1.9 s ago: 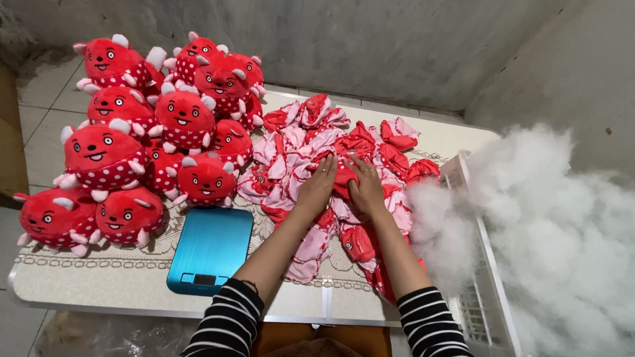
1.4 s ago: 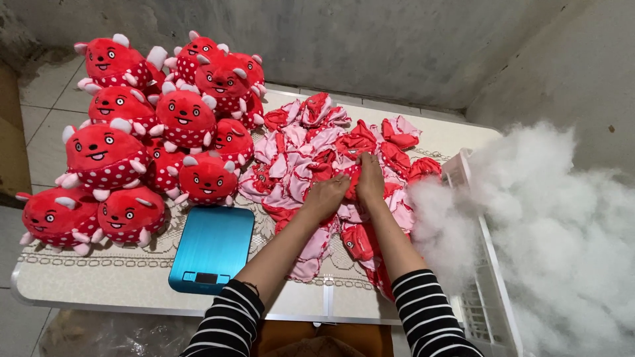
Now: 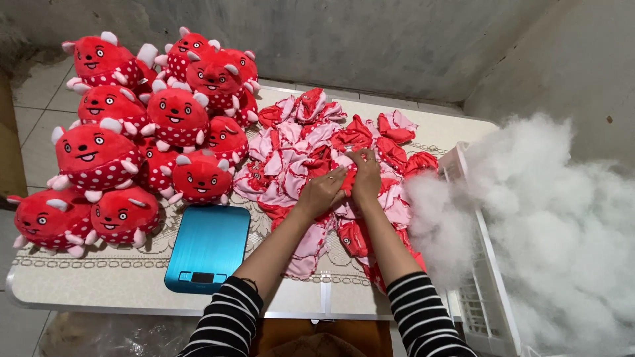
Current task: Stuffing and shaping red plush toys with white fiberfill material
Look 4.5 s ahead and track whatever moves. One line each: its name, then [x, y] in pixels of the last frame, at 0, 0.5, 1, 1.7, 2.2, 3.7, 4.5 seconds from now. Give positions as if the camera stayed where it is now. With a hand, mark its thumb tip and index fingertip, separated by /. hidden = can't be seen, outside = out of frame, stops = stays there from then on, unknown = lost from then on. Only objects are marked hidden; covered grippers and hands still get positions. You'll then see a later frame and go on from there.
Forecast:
left hand: [346, 189]/[347, 175] [329, 192]/[344, 171] [325, 194]/[340, 173] [338, 195]/[337, 176] [334, 190]/[338, 184] [334, 182]/[334, 178] [332, 183]/[337, 171]
right hand: [352, 168]/[345, 154] [359, 181]/[345, 167] [348, 183]/[337, 159] [350, 181]/[346, 169] [345, 194]/[342, 176] [342, 191]/[342, 178] [349, 188]/[341, 177]

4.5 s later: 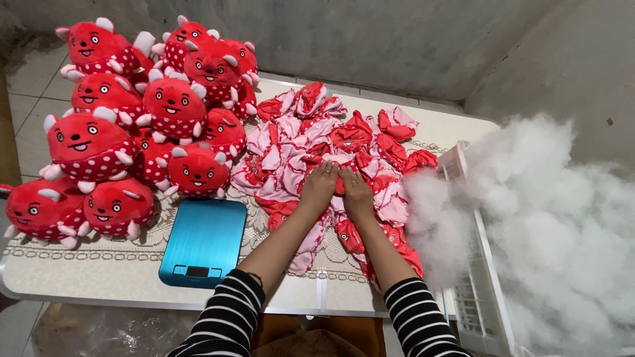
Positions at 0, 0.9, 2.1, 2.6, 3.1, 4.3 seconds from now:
left hand: [331, 176]/[336, 164] [334, 188]/[334, 171] [395, 200]/[406, 178] [396, 186]/[404, 177] [402, 186]/[401, 182] [396, 183]/[396, 183]
right hand: [348, 181]/[340, 171] [348, 189]/[337, 169] [405, 196]/[408, 180] [411, 201]/[412, 181] [410, 186]/[410, 177] [414, 185]/[415, 184]

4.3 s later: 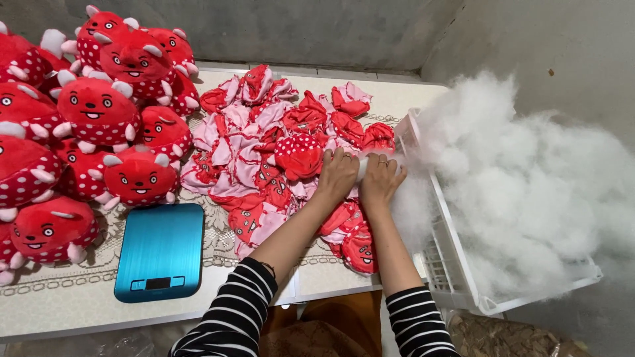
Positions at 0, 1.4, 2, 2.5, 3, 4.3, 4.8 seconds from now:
small tuft of white fiberfill: [361, 168] [306, 153] [294, 167] hidden hidden hidden hidden
left hand: [353, 163]/[353, 163] [295, 166]/[291, 141] [285, 159]/[285, 140] [294, 159]/[293, 142] [288, 152]/[284, 135] [298, 167]/[300, 145] [285, 171]/[291, 140]
right hand: [371, 162]/[372, 161] [304, 158]/[300, 151] [294, 171]/[294, 164] [300, 154]/[298, 141] [291, 165]/[289, 161] [294, 147]/[296, 136] [295, 167]/[291, 139]

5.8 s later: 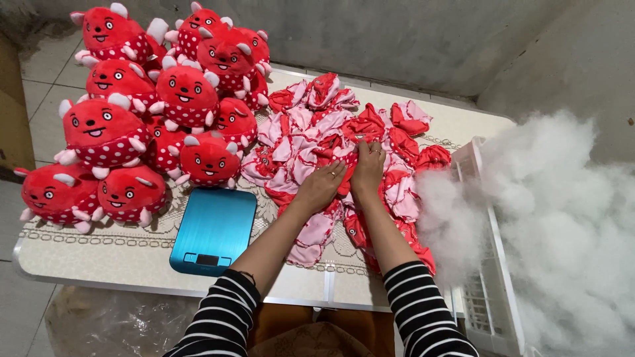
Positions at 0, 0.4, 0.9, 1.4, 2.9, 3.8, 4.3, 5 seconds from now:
left hand: [335, 185]/[347, 168] [334, 170]/[348, 152] [342, 179]/[354, 166] [338, 174]/[351, 158] [338, 175]/[343, 168] [332, 178]/[339, 167] [336, 174]/[342, 165] [334, 170]/[344, 159]
right hand: [355, 159]/[357, 151] [353, 176]/[349, 151] [358, 159]/[358, 143] [355, 167]/[350, 142] [354, 178]/[347, 159] [354, 175]/[349, 169] [348, 179]/[346, 170] [355, 176]/[351, 163]

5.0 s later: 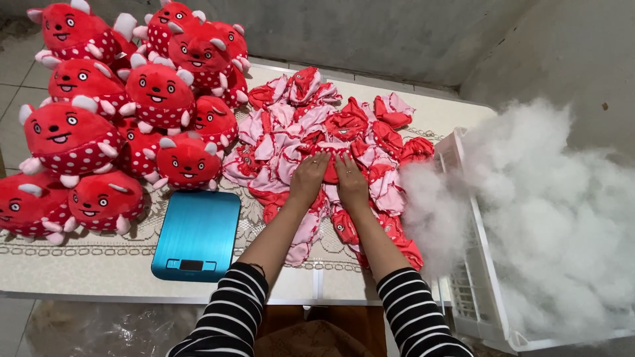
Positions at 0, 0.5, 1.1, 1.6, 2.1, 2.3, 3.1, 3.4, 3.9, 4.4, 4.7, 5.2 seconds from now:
small tuft of white fiberfill: hidden hidden hidden hidden hidden hidden [409, 177] [398, 178] [384, 173] [379, 168] [376, 164] [373, 167]
left hand: [320, 165]/[329, 153] [319, 167]/[323, 165] [321, 172]/[330, 157] [336, 161]/[339, 138] [345, 163]/[345, 137] [379, 172]/[387, 150] [406, 173]/[404, 175] [390, 166]/[390, 168] [381, 168]/[383, 165] [378, 160]/[379, 159] [370, 156]/[369, 159] [368, 161]/[366, 159]
right hand: [341, 170]/[336, 157] [337, 174]/[333, 162] [338, 172]/[336, 158] [338, 170]/[340, 144] [343, 171]/[345, 148] [383, 175]/[386, 153] [406, 200]/[416, 163] [406, 199]/[408, 173] [384, 189]/[388, 147] [375, 175]/[395, 138] [381, 168]/[379, 162] [383, 168]/[382, 155]

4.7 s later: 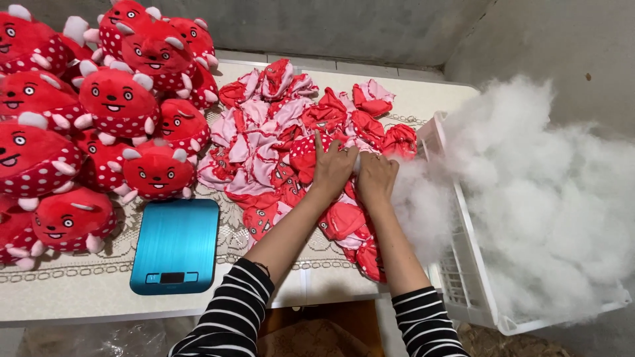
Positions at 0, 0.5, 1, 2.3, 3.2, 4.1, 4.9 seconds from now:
small tuft of white fiberfill: [357, 162] [355, 164] [332, 142] [317, 163] hidden hidden hidden
left hand: [350, 154]/[350, 157] [349, 159]/[347, 157] [325, 140]/[329, 131] [315, 153]/[311, 132] [315, 159]/[317, 138] [312, 160]/[313, 140] [315, 164]/[318, 146]
right hand: [364, 165]/[361, 158] [365, 164]/[364, 151] [369, 165]/[385, 148] [320, 170]/[320, 158] [322, 148]/[317, 135] [321, 141]/[318, 141] [323, 134]/[313, 137]

